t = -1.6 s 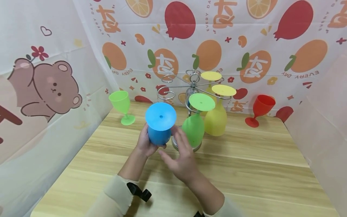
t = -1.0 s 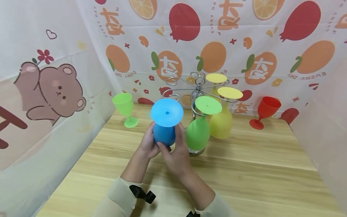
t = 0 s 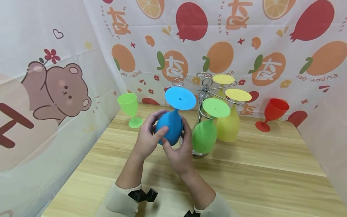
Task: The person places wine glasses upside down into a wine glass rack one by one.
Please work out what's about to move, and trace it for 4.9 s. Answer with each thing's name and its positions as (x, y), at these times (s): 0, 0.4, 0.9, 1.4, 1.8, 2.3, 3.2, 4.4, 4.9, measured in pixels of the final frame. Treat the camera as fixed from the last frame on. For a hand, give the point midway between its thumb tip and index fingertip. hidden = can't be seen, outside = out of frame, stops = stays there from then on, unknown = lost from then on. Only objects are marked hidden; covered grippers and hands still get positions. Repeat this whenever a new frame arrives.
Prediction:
blue plastic wine glass: (172, 120) (176, 115) (177, 115) (179, 116) (180, 116) (181, 115) (174, 115) (176, 116) (179, 117)
left hand: (159, 118) (166, 119) (166, 117) (167, 118) (169, 117) (169, 115) (163, 114) (165, 118) (168, 119)
right hand: (163, 128) (167, 126) (167, 129) (167, 130) (169, 130) (170, 129) (165, 129) (168, 129) (171, 128)

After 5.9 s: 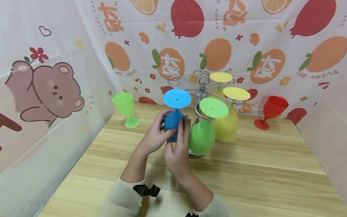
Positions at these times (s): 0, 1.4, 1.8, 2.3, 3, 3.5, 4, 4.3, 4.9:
blue plastic wine glass: (175, 118) (175, 117) (175, 119) (173, 120) (182, 126) stops
chrome wine glass rack: (199, 105) (199, 105) (199, 105) (199, 105) (199, 105) (202, 108) (206, 109) stops
green plastic wine glass: (205, 129) (205, 129) (205, 129) (202, 128) (204, 128) (212, 129) (218, 130) (219, 130) (226, 127)
left hand: (164, 120) (165, 118) (165, 117) (163, 115) (172, 103) (185, 112) (191, 118) (195, 118) (193, 115)
right hand: (165, 129) (165, 130) (199, 127) (200, 112) (199, 110) (209, 111) (215, 113) (217, 113) (229, 108)

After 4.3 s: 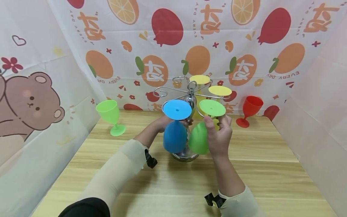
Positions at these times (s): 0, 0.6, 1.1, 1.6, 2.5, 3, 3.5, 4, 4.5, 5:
blue plastic wine glass: (176, 128) (176, 128) (176, 128) (199, 129) (215, 119) (217, 113) stops
green plastic wine glass: (202, 129) (208, 126) (206, 98) stops
right hand: (200, 114) (210, 109) (207, 123) (185, 125) (204, 114) (206, 108) (207, 106) (206, 106) (218, 107) (237, 102)

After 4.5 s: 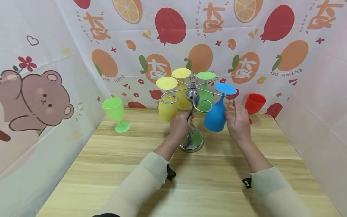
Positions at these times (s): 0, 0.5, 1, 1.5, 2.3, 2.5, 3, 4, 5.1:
red plastic wine glass: (254, 106) (252, 107) (250, 108) (250, 107) (251, 113) (252, 114) (251, 124) (231, 131) (207, 126)
left hand: (183, 118) (184, 117) (183, 115) (183, 114) (182, 117) (182, 116) (183, 113) (175, 117) (197, 130)
right hand: (220, 105) (239, 99) (238, 97) (238, 98) (241, 101) (242, 103) (239, 114) (232, 117) (214, 120)

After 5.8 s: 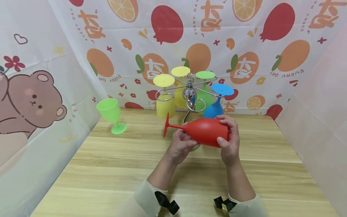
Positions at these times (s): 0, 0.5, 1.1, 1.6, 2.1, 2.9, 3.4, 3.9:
red plastic wine glass: (200, 131) (197, 131) (195, 130) (195, 128) (198, 128) (200, 126) (202, 122) (203, 121)
left hand: (187, 132) (183, 130) (179, 129) (178, 127) (180, 127) (182, 126) stops
right hand: (208, 129) (203, 133) (197, 136) (194, 136) (192, 134) (192, 131) (195, 128) (197, 126)

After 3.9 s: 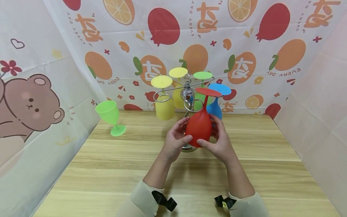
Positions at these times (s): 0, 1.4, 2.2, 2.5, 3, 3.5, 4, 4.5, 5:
red plastic wine glass: (201, 121) (195, 120) (198, 122) (198, 122) (197, 123) (198, 124) (198, 124) (196, 124) (195, 124)
right hand: (195, 127) (194, 126) (193, 128) (194, 127) (194, 127) (192, 130) (191, 129) (190, 129) (188, 129)

